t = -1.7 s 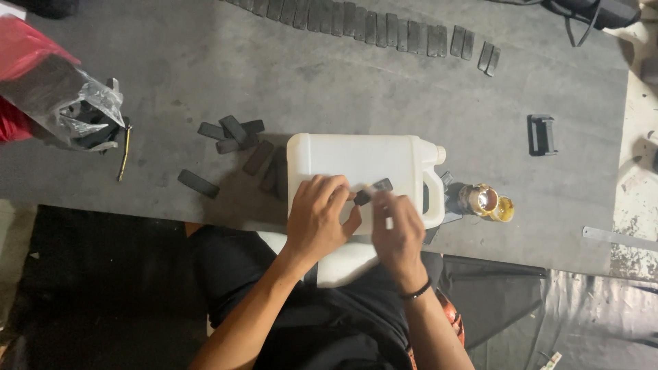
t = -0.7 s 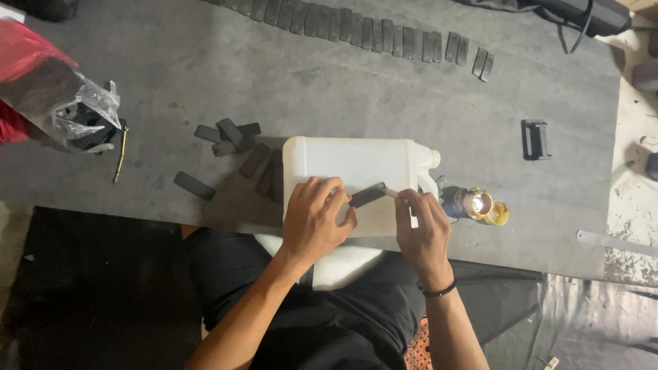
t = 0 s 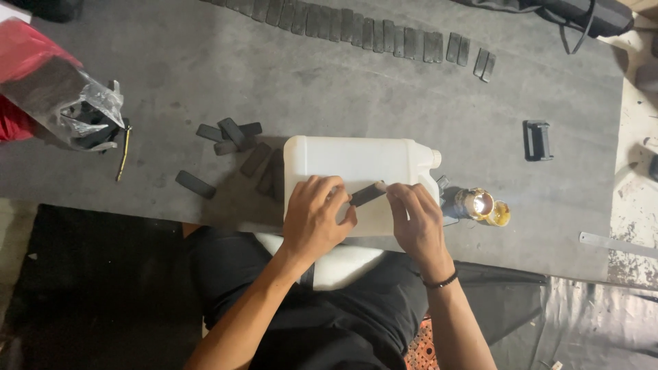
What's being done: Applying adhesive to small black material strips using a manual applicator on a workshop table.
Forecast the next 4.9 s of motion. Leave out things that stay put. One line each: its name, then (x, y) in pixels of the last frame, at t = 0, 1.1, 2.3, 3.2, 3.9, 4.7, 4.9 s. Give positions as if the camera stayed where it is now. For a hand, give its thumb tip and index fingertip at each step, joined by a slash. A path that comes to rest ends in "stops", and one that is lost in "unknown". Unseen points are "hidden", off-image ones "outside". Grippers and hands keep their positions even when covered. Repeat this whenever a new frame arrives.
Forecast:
white glue applicator stick: (390, 190) (390, 201) (406, 217) (408, 221) (432, 206) (457, 230) (461, 235)
left hand: (354, 206)/(346, 201) (354, 205)/(346, 201) (359, 213)/(344, 208) (351, 211)/(360, 188) (343, 196)/(351, 184) (359, 196)/(359, 186) (357, 197)/(355, 185)
right hand: (393, 191)/(387, 188) (397, 203)/(391, 199) (422, 227)/(419, 220) (420, 227)/(415, 221) (443, 213)/(439, 208) (473, 237)/(461, 231) (478, 240)/(470, 236)

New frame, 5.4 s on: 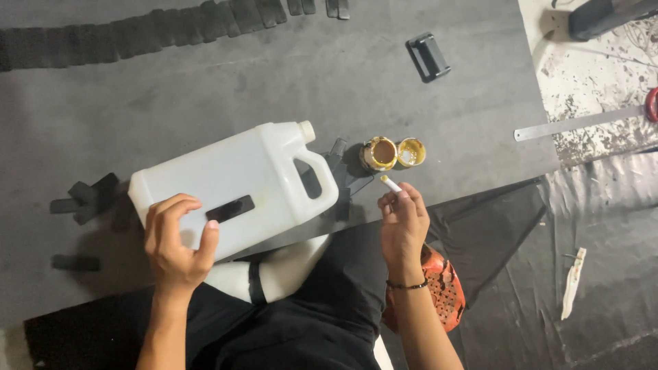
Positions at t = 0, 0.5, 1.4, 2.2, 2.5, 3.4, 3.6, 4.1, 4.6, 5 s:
white glue applicator stick: (392, 185) (406, 162) (401, 153) (398, 155) (430, 147) (398, 176) (441, 164) (376, 175) (252, 205) (240, 203)
left hand: (212, 218)/(201, 206) (215, 217)/(206, 205) (212, 218)/(204, 207) (211, 220)/(204, 209) (212, 220)/(205, 210) (211, 221)/(202, 209) (210, 220)/(202, 209) (221, 225)/(215, 203) (215, 226)/(208, 206) (220, 223)/(209, 203)
right hand: (402, 193)/(401, 186) (410, 171)/(413, 161) (416, 152)/(417, 155) (408, 156)/(410, 150) (451, 148)/(438, 146) (410, 172)/(405, 175) (450, 170)/(446, 163) (391, 181)/(389, 169) (261, 208)/(262, 197) (249, 211)/(239, 203)

